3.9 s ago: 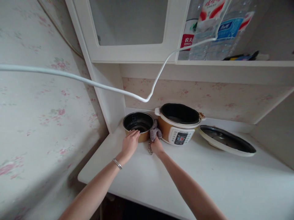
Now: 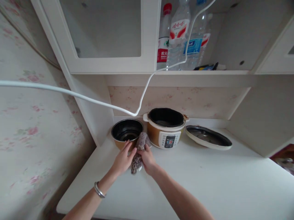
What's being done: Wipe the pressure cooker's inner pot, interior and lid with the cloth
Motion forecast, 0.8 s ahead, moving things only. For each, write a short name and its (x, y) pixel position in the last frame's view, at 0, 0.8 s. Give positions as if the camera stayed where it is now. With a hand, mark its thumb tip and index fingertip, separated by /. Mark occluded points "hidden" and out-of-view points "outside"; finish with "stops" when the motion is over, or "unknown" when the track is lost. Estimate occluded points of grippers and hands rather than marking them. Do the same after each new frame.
gray-purple patterned cloth: (140, 150) (160, 101)
left hand: (135, 148)/(133, 141) (162, 106)/(158, 101)
right hand: (137, 151)/(138, 143) (177, 159)/(174, 159)

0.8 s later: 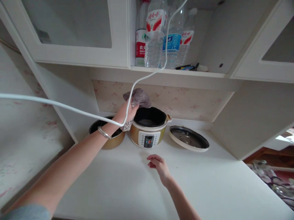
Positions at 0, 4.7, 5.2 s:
gray-purple patterned cloth: (137, 100) (145, 113) (152, 115)
left hand: (138, 105)/(136, 99) (144, 117)/(143, 119) (151, 114)/(151, 117)
right hand: (151, 159)/(148, 159) (155, 133)/(166, 125) unknown

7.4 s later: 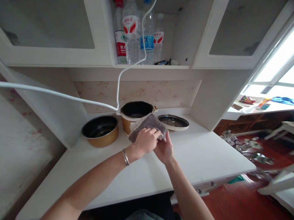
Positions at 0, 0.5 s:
gray-purple patterned cloth: (149, 126) (169, 155)
left hand: (156, 137)/(158, 136) (145, 167)/(147, 161)
right hand: (163, 133)/(157, 133) (176, 146)/(178, 144)

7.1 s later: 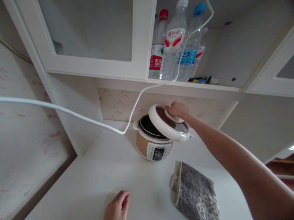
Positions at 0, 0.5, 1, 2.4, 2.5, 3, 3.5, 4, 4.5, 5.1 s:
gray-purple patterned cloth: (196, 193) (196, 193) (196, 193) (196, 193) (196, 193) (191, 190) (142, 136) (169, 128) (175, 124) (161, 129)
white and brown pressure cooker lid: (169, 122) hidden hidden (160, 125) (168, 124) stops
left hand: (128, 195)/(131, 195) (130, 141)/(132, 134) (136, 128)/(138, 127) (157, 155)/(162, 148) (177, 182)/(182, 173) (185, 201)/(191, 197) (139, 120)/(137, 119) (187, 133)/(182, 128) (187, 126)/(183, 119) (169, 137)/(168, 127)

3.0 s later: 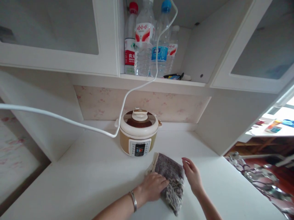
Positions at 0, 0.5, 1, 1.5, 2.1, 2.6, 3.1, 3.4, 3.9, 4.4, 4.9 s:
gray-purple patterned cloth: (169, 179) (118, 134) (149, 124) (156, 120) (140, 125) (129, 112) (140, 108) (156, 118) (130, 123) (143, 112) (145, 130)
left hand: (163, 190)/(169, 185) (113, 117)/(112, 117) (163, 127)/(160, 123) (166, 121)/(163, 114) (147, 133)/(147, 123) (126, 105)/(126, 106) (145, 103)/(144, 104) (164, 121)/(161, 120) (133, 122)/(134, 119) (150, 107)/(148, 108) (149, 133)/(151, 129)
right hand: (183, 161)/(182, 159) (163, 164)/(161, 163) (161, 167)/(158, 167) (161, 166)/(158, 167) (160, 166)/(157, 167) stops

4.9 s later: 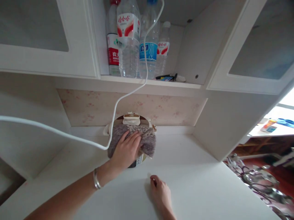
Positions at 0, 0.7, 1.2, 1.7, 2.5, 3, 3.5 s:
gray-purple patterned cloth: (134, 140) (135, 141) (135, 141) (118, 115) (143, 146) (124, 199) (142, 211)
right hand: (153, 180)/(150, 180) (154, 179)/(150, 179) (153, 180)/(150, 179) (153, 179)/(150, 179) (154, 180)/(150, 179) (160, 177)/(157, 175) (148, 203)/(144, 195)

